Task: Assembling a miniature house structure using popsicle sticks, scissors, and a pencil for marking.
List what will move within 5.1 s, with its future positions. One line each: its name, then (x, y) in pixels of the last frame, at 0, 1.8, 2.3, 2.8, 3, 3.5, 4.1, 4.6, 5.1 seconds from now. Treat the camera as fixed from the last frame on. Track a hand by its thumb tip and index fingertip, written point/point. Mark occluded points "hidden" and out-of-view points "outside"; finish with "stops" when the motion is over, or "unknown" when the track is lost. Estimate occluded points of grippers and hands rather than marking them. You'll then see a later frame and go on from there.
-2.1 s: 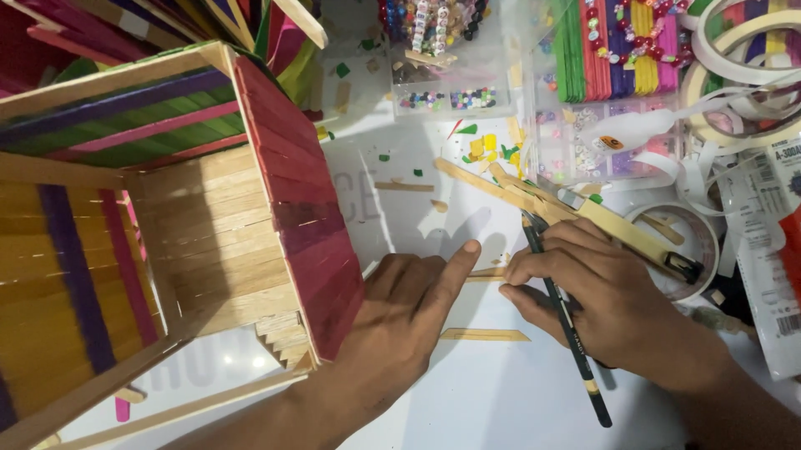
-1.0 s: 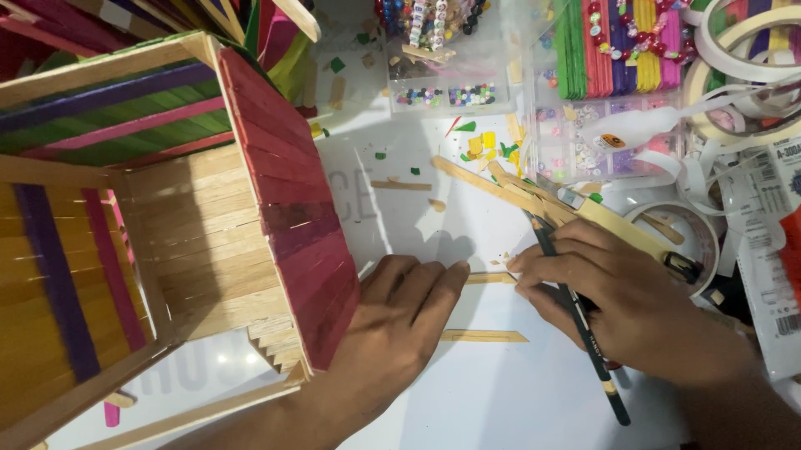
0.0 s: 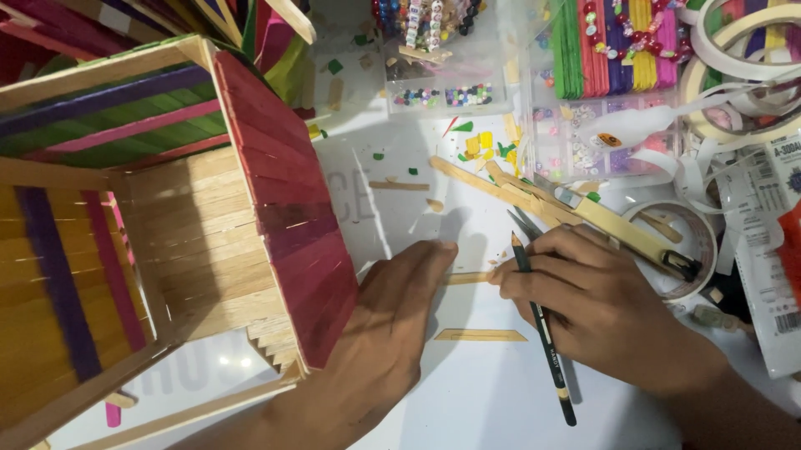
black pencil: (543, 328) hidden (587, 337) (572, 337) (570, 339) (571, 340) (656, 281) (592, 307) (580, 315)
angle-cut popsicle stick piece: (466, 279) (469, 278) (449, 281) (445, 277) (445, 277) (445, 277) (467, 278) (451, 279) (443, 278)
left hand: (394, 311)/(450, 249) (413, 349)/(417, 361) (430, 354)/(418, 360) (438, 347)/(425, 344) (437, 345)/(426, 343) (440, 349)/(430, 339) (441, 346)/(432, 326) (440, 346)/(427, 332) (437, 350)/(431, 319)

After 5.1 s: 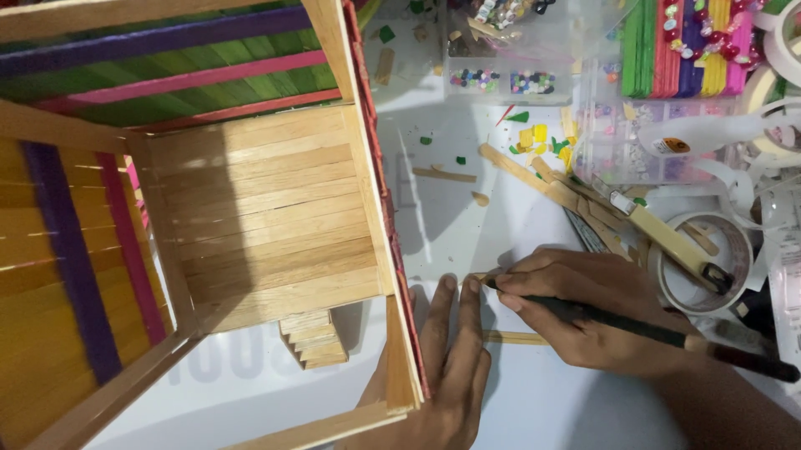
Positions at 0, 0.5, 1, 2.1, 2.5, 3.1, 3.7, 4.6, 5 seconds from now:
black pencil: (638, 328) (651, 327) (664, 325) (690, 307) (738, 311) (692, 346) (674, 359) (682, 360) (664, 373)
angle-cut popsicle stick piece: (488, 278) (493, 278) (500, 277) (510, 277) (504, 283) stops
left hand: (483, 355)/(469, 319) (472, 359)/(478, 302) (457, 356)/(477, 297) (464, 357)/(477, 299) (496, 344)/(527, 278) (501, 330)/(523, 267) stops
right hand: (505, 304)/(502, 290) (513, 294)/(517, 293) (528, 293)/(531, 284) (563, 285)/(566, 272) (653, 307)/(648, 280) (567, 296)/(567, 294) (560, 300)/(560, 294) (565, 306)/(565, 301) (558, 313)/(560, 310)

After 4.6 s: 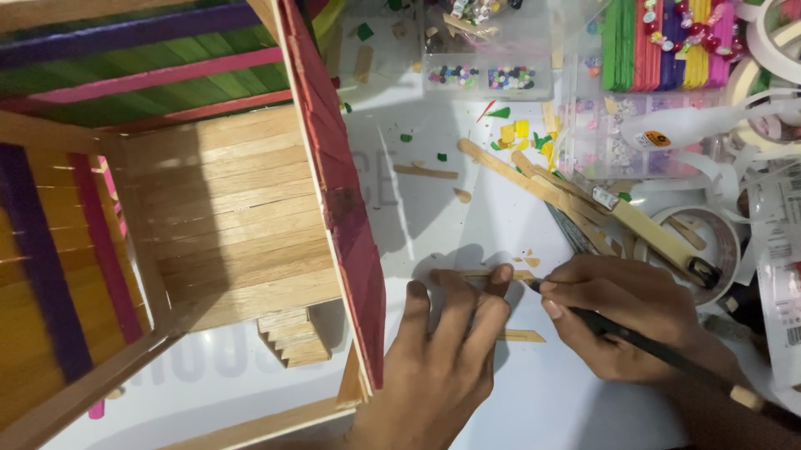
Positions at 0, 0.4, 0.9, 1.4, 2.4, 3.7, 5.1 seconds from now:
black pencil: (663, 352) (645, 365) (622, 363) (622, 369) (613, 329) (651, 352) (738, 371)
angle-cut popsicle stick piece: (483, 275) (483, 275) (483, 274) (485, 274) hidden (495, 252) (495, 252)
angle-cut popsicle stick piece: (521, 335) (521, 335) (521, 335) (521, 335) (521, 335) (545, 312) (552, 332)
left hand: (489, 321)/(503, 259) (488, 321)/(504, 259) (489, 324)/(502, 258) (493, 324)/(504, 260) (502, 330)/(522, 273) (531, 387)/(546, 377) (479, 317)/(514, 274)
right hand: (549, 300)/(549, 295) (542, 307)/(544, 304) (543, 305)/(531, 291) (542, 307)/(545, 303) (545, 277)/(544, 273) (574, 297)/(576, 301) (679, 301)/(698, 285)

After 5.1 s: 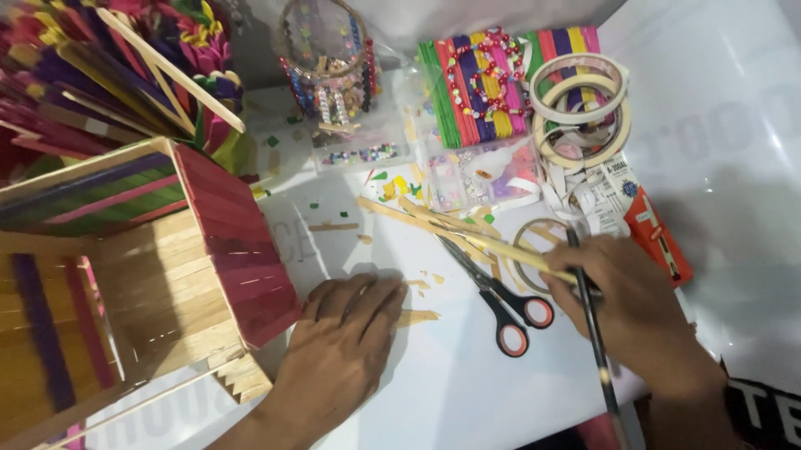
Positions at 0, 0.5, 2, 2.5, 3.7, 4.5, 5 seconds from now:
black pencil: (593, 331) (610, 325) (593, 340) (574, 354) (581, 350) (570, 343) (432, 312)
angle-cut popsicle stick piece: (417, 316) (417, 316) (417, 316) (417, 316) (417, 316) (409, 321) (410, 333)
yellow utility knife: (513, 252) (488, 280) (488, 280) (488, 280) (488, 280) (488, 280) (470, 301)
left hand: (383, 327)/(402, 289) (397, 331)/(405, 300) (383, 329)/(404, 294) (387, 331)/(407, 317) (396, 331)/(390, 285) (359, 341)/(380, 323) (367, 343)/(383, 332)
right hand: (545, 288)/(551, 272) (558, 275)/(559, 261) (538, 307)/(545, 276) (526, 302)/(521, 285) (551, 306)/(552, 292) (550, 370)/(565, 352) (497, 336)/(502, 282)

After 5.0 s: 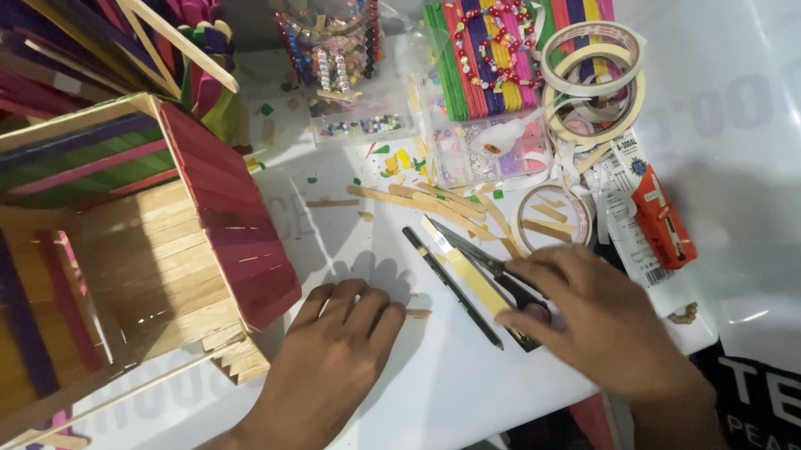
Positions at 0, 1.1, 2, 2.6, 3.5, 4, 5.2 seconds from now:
black pencil: (453, 288) (453, 288) (453, 288) (453, 288) (453, 288) (453, 288) (452, 232)
angle-cut popsicle stick piece: (417, 314) (427, 327) (405, 304) (380, 289) (405, 337) (464, 316) hidden
thin wooden strip: hidden hidden (468, 333) (432, 311) (374, 283) stops
yellow utility knife: (476, 281) (529, 281) (466, 256) (466, 256) (466, 256) (466, 256) (473, 226)
black and red scissors: (497, 269) (497, 269) (497, 269) (497, 269) (497, 269) (497, 269) (476, 238)
left hand: (370, 324)/(386, 313) (381, 345)/(402, 335) (407, 315)/(424, 315) (369, 308)/(397, 283) (413, 345)/(423, 328) (400, 336)/(403, 330) (427, 368)/(412, 374)
right hand: (502, 316)/(509, 262) (539, 297)/(549, 297) (508, 320)/(521, 310) (440, 307)/(455, 298) (494, 299)/(503, 302) (503, 311)/(501, 312) (477, 265)/(477, 259)

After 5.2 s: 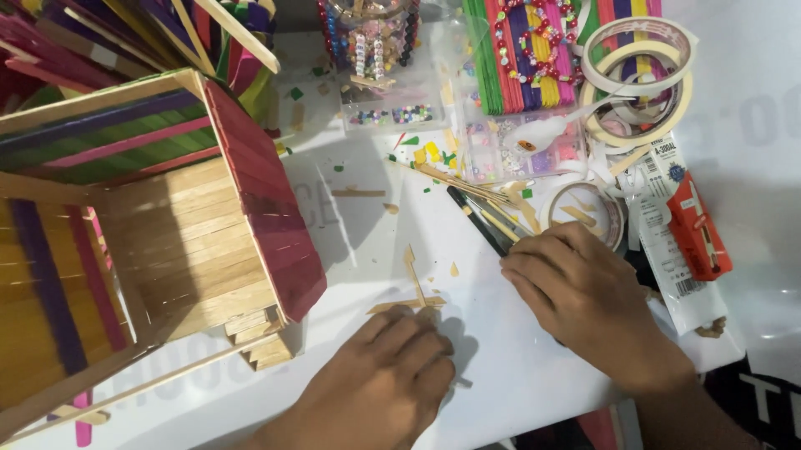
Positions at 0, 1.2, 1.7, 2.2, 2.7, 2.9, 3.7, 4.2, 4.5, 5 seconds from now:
black pencil: (484, 231) (459, 214) stops
angle-cut popsicle stick piece: (407, 305) (407, 305) (407, 305) (407, 305) (407, 305) (407, 305) (386, 268) stops
angle-cut popsicle stick piece: hidden (442, 286) (443, 287) (436, 284) (406, 302) (398, 306) (399, 313) stops
thin wooden strip: (414, 275) hidden (470, 286) (454, 262) (420, 263) (408, 269) (395, 268) stops
black and red scissors: (503, 239) hidden (536, 276) (536, 276) hidden hidden hidden hidden hidden hidden
left hand: (450, 369)/(433, 374) (425, 318)/(426, 292) (399, 292)/(422, 284) (421, 314)/(418, 303) (422, 352)/(423, 317) (424, 359)/(423, 336) (471, 403)/(453, 317) (469, 403)/(451, 315) (470, 402)/(452, 313) (474, 409)/(454, 314)
right hand: (505, 267)/(504, 261) (446, 279)/(455, 282) (514, 298)/(510, 296) (497, 271)/(490, 276) (459, 282)/(452, 276) (449, 280)/(439, 274) (437, 281)/(422, 273) stops

